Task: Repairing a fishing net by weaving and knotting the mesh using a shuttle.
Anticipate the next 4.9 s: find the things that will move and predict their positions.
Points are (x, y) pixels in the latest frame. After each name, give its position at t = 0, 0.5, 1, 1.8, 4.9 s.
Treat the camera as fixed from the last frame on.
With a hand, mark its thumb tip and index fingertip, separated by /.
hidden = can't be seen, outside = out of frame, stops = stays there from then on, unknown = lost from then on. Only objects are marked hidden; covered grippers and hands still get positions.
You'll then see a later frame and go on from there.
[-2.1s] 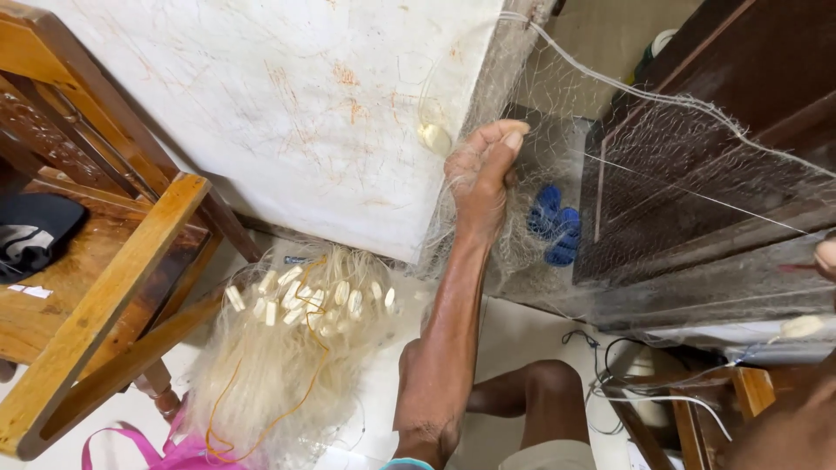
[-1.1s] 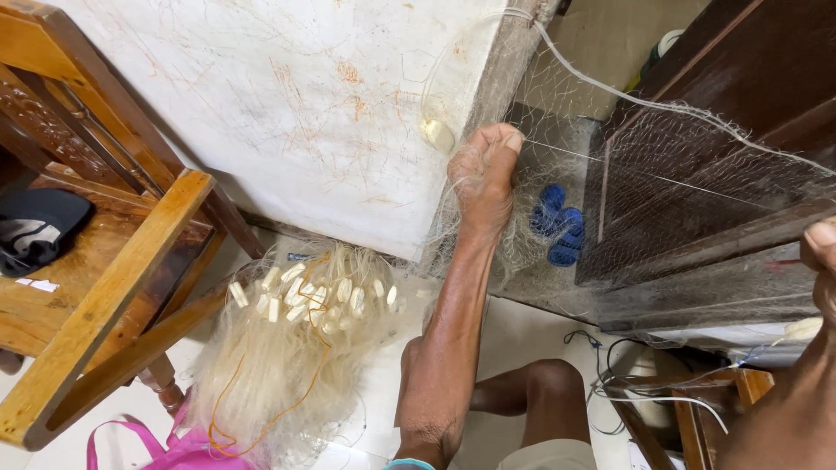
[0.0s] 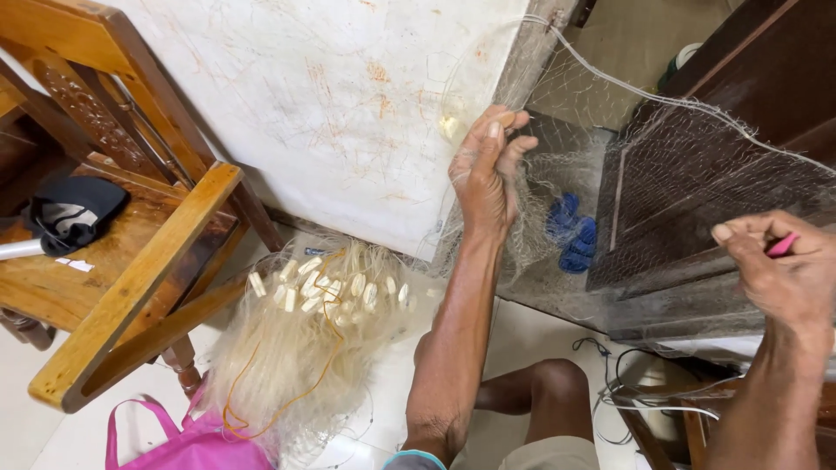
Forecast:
translucent fishing net: (620, 176) (616, 180) (616, 183) (618, 203) hidden
pink netting shuttle: (780, 247) (751, 255) (757, 302) (778, 402) hidden
left hand: (498, 130)/(503, 111) (497, 130)/(509, 118) (486, 124)/(496, 109) (518, 151)/(530, 133) (480, 322)/(453, 328)
right hand: (727, 233)/(732, 236) (706, 233)/(709, 236) (830, 248)/(790, 239) (765, 329)/(736, 313) unknown

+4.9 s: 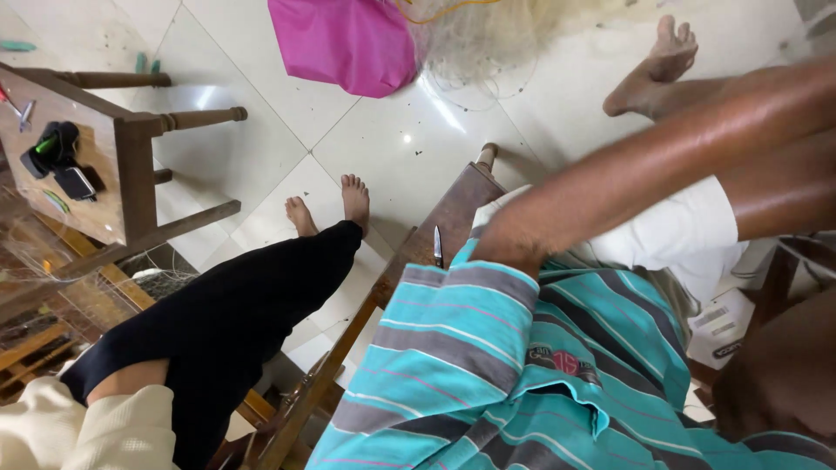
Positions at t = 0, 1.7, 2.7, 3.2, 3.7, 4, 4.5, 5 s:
small knife: (438, 245) hidden hidden hidden hidden hidden hidden outside
left hand: (724, 133)/(678, 114) (398, 270)/(390, 272) (676, 176)/(663, 191) (744, 150)/(716, 200) (785, 132)/(685, 172) (665, 178)/(638, 188) outside unknown

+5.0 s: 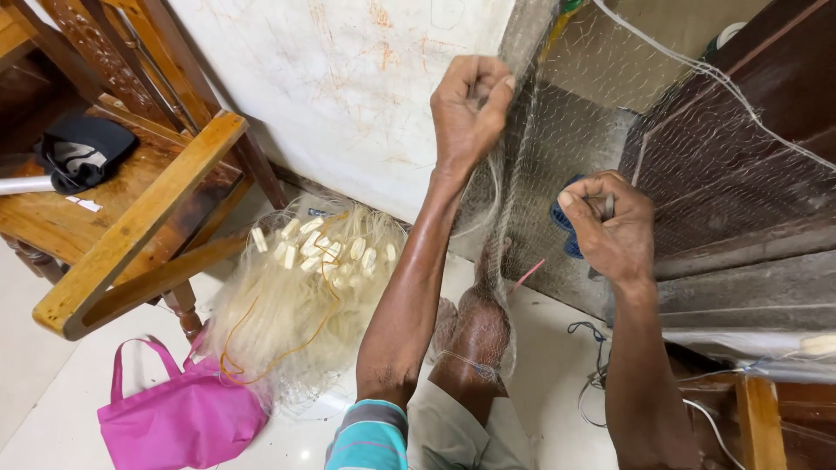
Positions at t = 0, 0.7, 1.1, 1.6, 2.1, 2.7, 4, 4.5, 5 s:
translucent fishing net: (588, 150) (589, 145) (589, 133) (587, 129) (592, 130) (590, 138) (641, 156) (649, 154) (655, 158)
small knife: (607, 211) (601, 201) (601, 157) (589, 143) (594, 120) (593, 96) (571, 89) (563, 127) (565, 125)
left hand: (506, 85)/(499, 78) (543, 73)/(542, 70) (539, 73)/(541, 72) (541, 74)/(544, 74) (540, 73)/(545, 78) (548, 75)/(558, 70) (550, 73)/(557, 77) (553, 79)/(559, 81) (553, 80)/(558, 83)
right hand: (564, 202)/(570, 200) (609, 160)/(588, 157) (589, 159)/(572, 141) (586, 148)/(568, 136) (594, 124)/(577, 124) (592, 105)/(575, 122) (557, 93)/(553, 119) (575, 83)/(555, 124) (577, 85)/(555, 126)

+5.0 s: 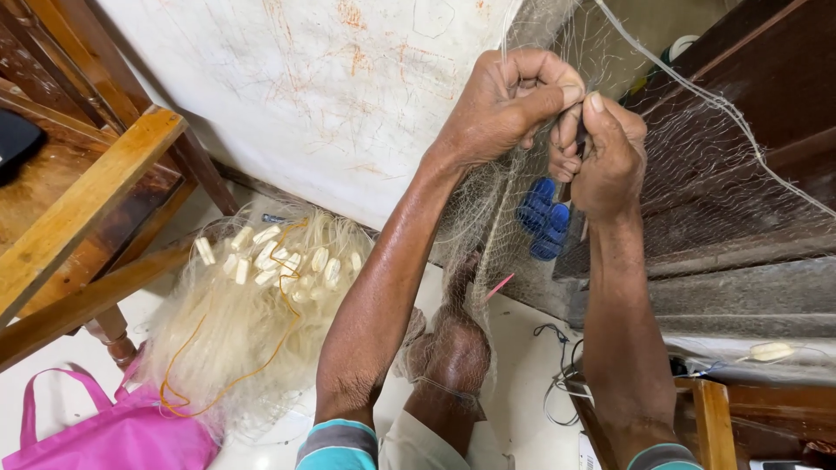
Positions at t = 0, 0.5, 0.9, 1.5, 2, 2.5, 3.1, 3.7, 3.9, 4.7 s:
translucent fishing net: (647, 170) (647, 175) (648, 177) (579, 175) (574, 152) (631, 179) (575, 164) (565, 166) (565, 167) (633, 175)
small knife: (580, 144) (581, 147) (587, 145) (609, 135) (603, 151) (588, 151) (582, 197) (607, 143) (606, 144) (571, 151)
left hand: (575, 95)/(579, 98) (579, 101)/(583, 102) (582, 101)/(584, 106) (565, 87)/(575, 83) (537, 107)/(547, 86) (541, 112)/(553, 112) (541, 121)/(548, 116) (549, 125)/(554, 120) (554, 122)/(558, 118) (554, 126)/(562, 121)
right hand: (595, 101)/(568, 143) (598, 97)/(576, 146) (598, 97)/(583, 150) (631, 110)/(589, 150) (559, 144)/(572, 135) (536, 145)/(543, 135) (585, 152)/(590, 146) (582, 133)/(587, 149) (559, 130)/(582, 140) (581, 126)/(561, 153)

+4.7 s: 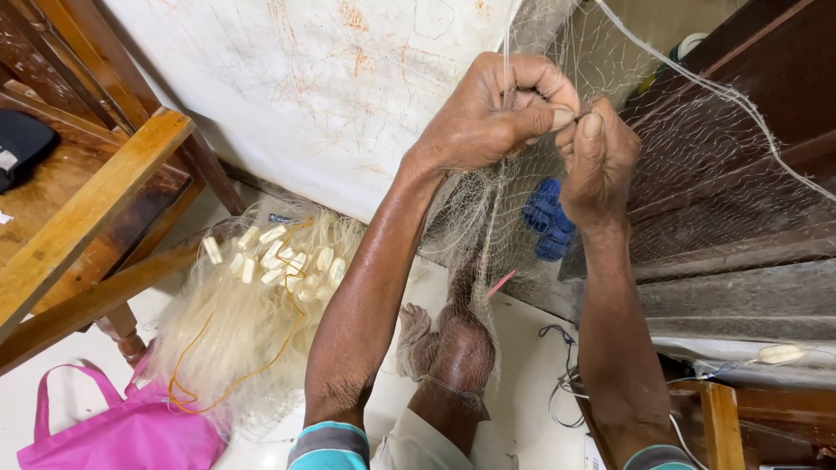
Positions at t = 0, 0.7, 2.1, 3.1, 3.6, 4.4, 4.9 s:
translucent fishing net: (640, 170) (644, 176) (576, 158) (537, 221) stops
pink netting shuttle: (502, 283) (502, 283) (502, 283) (502, 283) (524, 294) (610, 432) outside
small knife: (577, 146) (577, 152) hidden (533, 325) (506, 328) (588, 452) (594, 467)
left hand: (560, 120)/(568, 115) (559, 126)/(567, 120) (508, 101)/(517, 94) (470, 155)/(465, 165) (442, 120)/(436, 129) outside/(580, 434) (557, 455)/(550, 461)
right hand: (588, 121)/(567, 148) (590, 119)/(570, 154) (609, 191)/(604, 222) (529, 285)/(533, 293) (518, 290)/(523, 299) (589, 412)/(590, 409) (618, 433)/(607, 429)

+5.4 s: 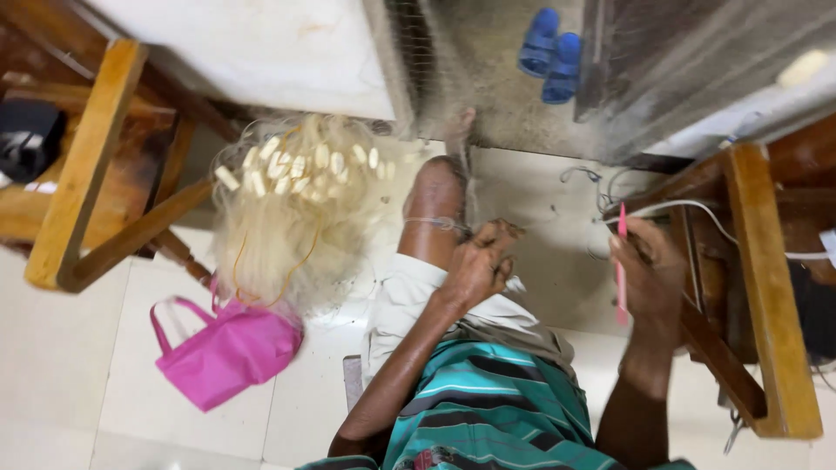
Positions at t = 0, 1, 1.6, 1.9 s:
pink netting shuttle: (622, 264) (444, 257) (489, 228) (475, 250)
small knife: (554, 260) (485, 273) (457, 278) (356, 297)
left hand: (504, 260)/(518, 237) (467, 299)/(477, 274) (429, 315)/(437, 297) (351, 339)/(347, 325)
right hand: (614, 246)/(623, 225) (513, 223)/(504, 230) (569, 204)/(557, 204) (546, 194)/(538, 195)

